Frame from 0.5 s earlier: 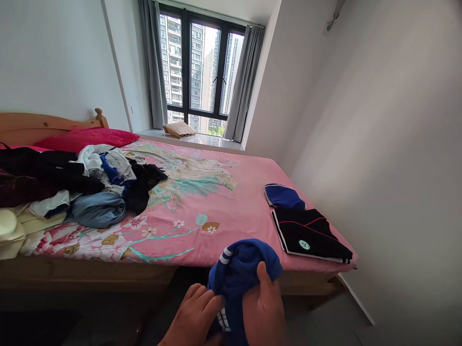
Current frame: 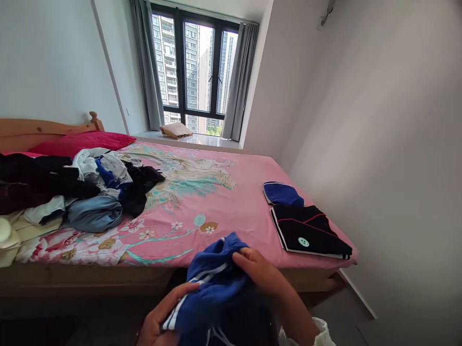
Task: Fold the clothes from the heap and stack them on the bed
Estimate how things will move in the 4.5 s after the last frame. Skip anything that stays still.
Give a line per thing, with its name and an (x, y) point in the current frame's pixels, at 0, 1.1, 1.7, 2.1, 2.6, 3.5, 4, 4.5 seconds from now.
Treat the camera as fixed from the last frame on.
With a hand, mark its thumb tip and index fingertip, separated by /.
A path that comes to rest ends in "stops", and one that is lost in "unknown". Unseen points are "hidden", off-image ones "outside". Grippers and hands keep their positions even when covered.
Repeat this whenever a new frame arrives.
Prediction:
blue track pants with white stripes: (213, 288) (212, 298) (211, 307) (222, 313) (213, 318) (220, 300) (237, 177) (221, 259)
left hand: (190, 316)/(194, 287) (164, 292)/(178, 278) (196, 277)/(196, 269) (201, 282)/(202, 273) (188, 286)/(191, 277) (157, 287)/(170, 276) (139, 171)/(140, 146) (156, 191)/(163, 197)
right hand: (238, 249)/(233, 254) (250, 272)/(247, 274) unknown

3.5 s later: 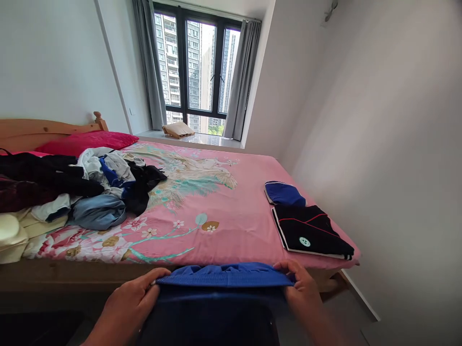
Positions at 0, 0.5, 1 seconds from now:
blue track pants with white stripes: (220, 298) (238, 177) (221, 257)
left hand: (159, 284)/(172, 273) (144, 170)/(144, 147) (159, 190)/(166, 196)
right hand: (282, 285)/(272, 270) (321, 193)/(314, 168) (308, 199)/(295, 206)

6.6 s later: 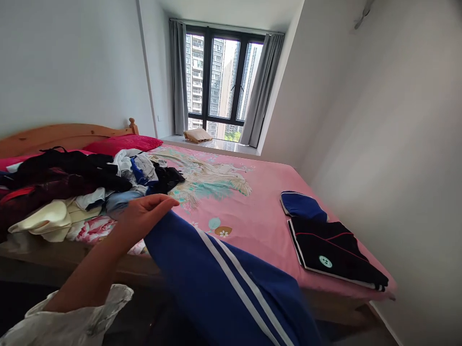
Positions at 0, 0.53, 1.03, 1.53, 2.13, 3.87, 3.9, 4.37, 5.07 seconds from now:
blue track pants with white stripes: (231, 288) (232, 286) (215, 296) (208, 306) (204, 311) (241, 267) (238, 263) (229, 204) (220, 279)
left hand: (171, 206)/(171, 208) outside/(248, 325) (185, 275)/(196, 268) (161, 312)/(173, 304) (149, 339)/(168, 306) (150, 201)/(158, 199) (162, 195)/(166, 195) unknown

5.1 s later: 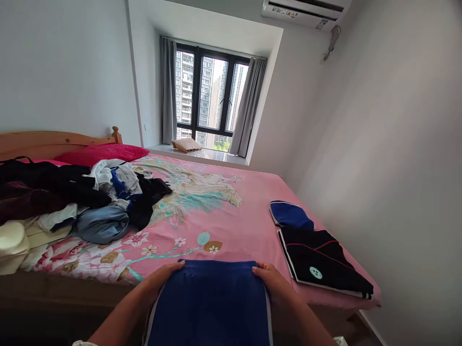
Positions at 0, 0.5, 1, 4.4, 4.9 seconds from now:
blue track pants with white stripes: (211, 304) outside outside outside outside
left hand: (191, 258)/(189, 273) (211, 334)/(218, 331) (166, 320)/(180, 315) outside (202, 298)/(201, 294)
right hand: (250, 267)/(247, 268) (215, 344)/(216, 317) (266, 317)/(263, 303) outside outside

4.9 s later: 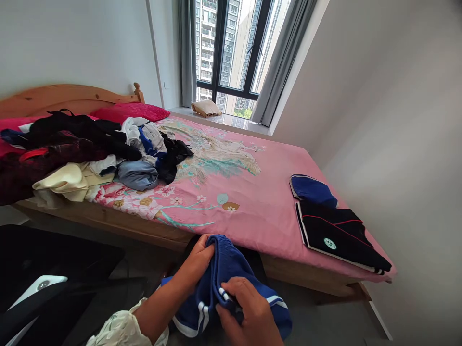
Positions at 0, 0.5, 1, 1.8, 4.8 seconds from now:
blue track pants with white stripes: (225, 286) (225, 286) (223, 286) (217, 286) (278, 265)
left hand: (222, 240)/(221, 238) (227, 285)/(225, 252) (225, 276)/(219, 247) (222, 292)/(233, 252) (201, 249)/(209, 243)
right hand: (228, 307)/(222, 291) (231, 291)/(230, 277) (231, 288)/(228, 273) (259, 277)/(254, 272) (364, 241)/(346, 213)

